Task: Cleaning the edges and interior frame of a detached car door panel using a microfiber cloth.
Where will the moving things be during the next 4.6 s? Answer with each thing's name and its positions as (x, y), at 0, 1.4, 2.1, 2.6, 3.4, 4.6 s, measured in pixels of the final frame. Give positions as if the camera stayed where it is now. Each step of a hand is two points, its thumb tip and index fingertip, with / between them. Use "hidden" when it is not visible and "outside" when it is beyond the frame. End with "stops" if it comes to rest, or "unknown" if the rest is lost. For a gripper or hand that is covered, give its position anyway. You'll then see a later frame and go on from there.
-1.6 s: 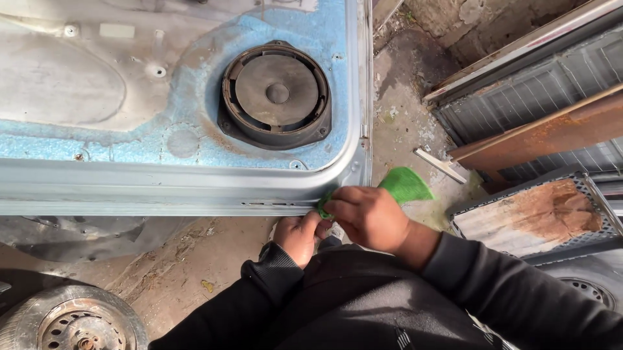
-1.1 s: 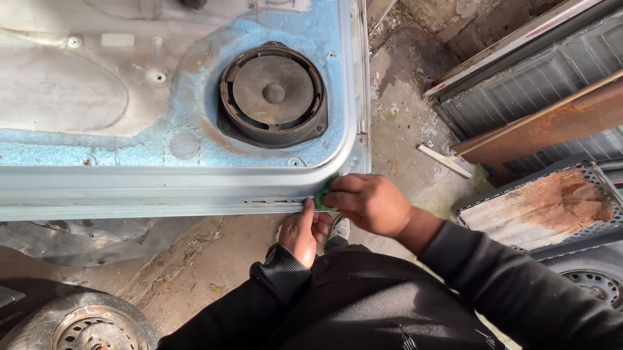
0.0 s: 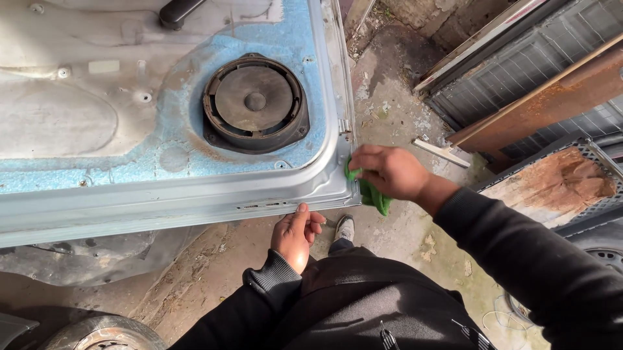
green microfiber cloth: (369, 191) (388, 153) (399, 123) (397, 117) (370, 159) (349, 174)
left hand: (304, 205)/(323, 220) (287, 207)/(303, 219) (296, 209)/(317, 223) (317, 220)/(324, 224) (347, 204)/(345, 211) (345, 206)/(341, 209)
right hand: (359, 177)/(348, 172) (368, 172)/(357, 173) (407, 91)/(401, 105) (394, 121)/(393, 118) (365, 150)/(349, 140) (364, 175)/(350, 178)

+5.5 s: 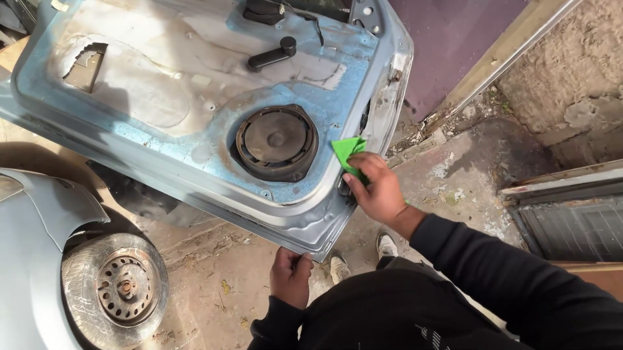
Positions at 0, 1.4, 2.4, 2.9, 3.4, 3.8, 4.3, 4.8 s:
green microfiber cloth: (348, 153) (376, 170) (344, 189) (341, 182) (351, 200) (352, 186) (353, 192) (355, 201)
right hand: (344, 182)/(345, 174) (383, 178)/(376, 173) (348, 191)/(345, 186) (351, 192)/(346, 189) (345, 186)/(344, 183) (353, 180)/(349, 169) (353, 190)/(346, 179) (355, 198)/(353, 186)

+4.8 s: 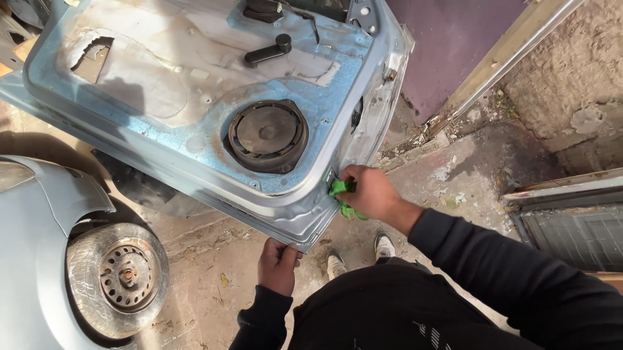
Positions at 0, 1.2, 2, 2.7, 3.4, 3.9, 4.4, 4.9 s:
green microfiber cloth: (344, 194) (324, 201) (367, 200) (338, 191) (348, 175) (366, 189) (351, 186) (342, 201)
left hand: (292, 246)/(292, 246) (300, 243)/(298, 245) (297, 246)/(296, 247) (295, 247)/(294, 248) (286, 252)/(287, 258) (286, 252)/(286, 257) (294, 245)/(296, 249) (297, 243)/(298, 249)
right hand: (344, 191)/(342, 179) (331, 199)/(330, 196) (345, 242)/(334, 219) (348, 206)/(340, 199) (357, 187)/(349, 183) (365, 181)/(354, 176) (358, 214)/(346, 202) (349, 211)/(337, 203)

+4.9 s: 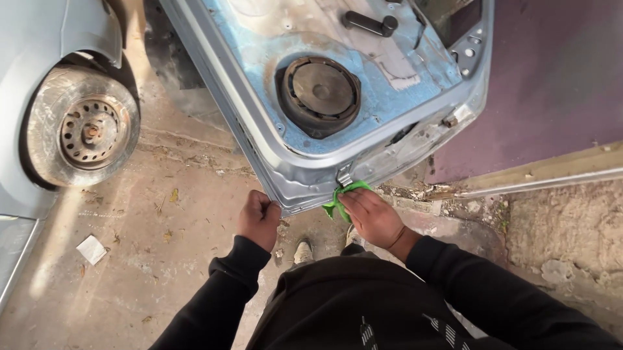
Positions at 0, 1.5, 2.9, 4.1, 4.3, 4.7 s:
green microfiber cloth: (342, 196) (337, 202) (324, 207) (321, 211) (327, 210) (344, 202)
right hand: (342, 209)/(336, 195) (355, 209)/(341, 202) (340, 213)/(330, 204) (333, 203)/(330, 200) (333, 203)/(330, 202) (362, 196)/(360, 187)

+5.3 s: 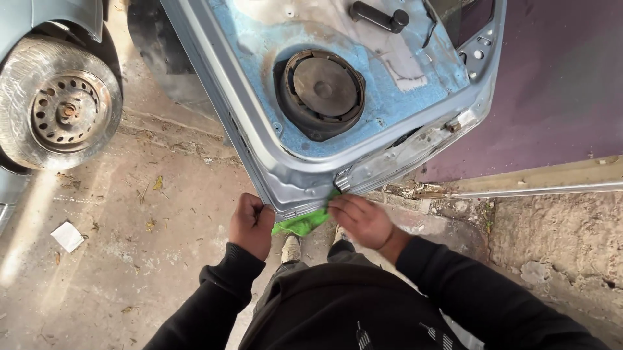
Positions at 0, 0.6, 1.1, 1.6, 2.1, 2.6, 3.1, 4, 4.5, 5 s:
green microfiber cloth: (308, 221) (380, 226) (362, 186) (347, 227) (370, 193) (350, 216) (363, 193) (360, 198) (364, 177) (375, 164)
right hand: (334, 210)/(328, 206) (366, 211)/(367, 202) (363, 190)/(361, 194) (349, 206)/(336, 202) (378, 189)/(370, 186) (356, 179)/(360, 169) (372, 171)/(370, 156) (375, 162)/(369, 158) (403, 141)/(401, 133) (391, 150)/(395, 145)

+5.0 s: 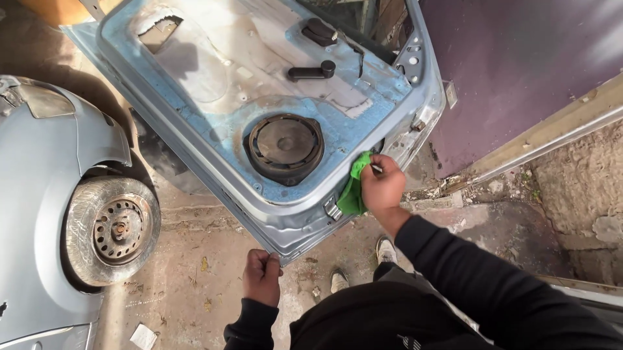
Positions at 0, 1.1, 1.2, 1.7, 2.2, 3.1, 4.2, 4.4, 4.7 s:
green microfiber cloth: (354, 186) (381, 182) (380, 192) (372, 195) (375, 183) (359, 182) (396, 199) (379, 190) (370, 185)
right hand: (363, 169)/(364, 163) (340, 183)/(373, 150) (336, 196)/(369, 161) (328, 207)/(356, 174) (342, 177)/(366, 167) (356, 172)/(354, 151) (425, 173)/(424, 170) (350, 203)/(363, 177) (341, 204)/(356, 171)

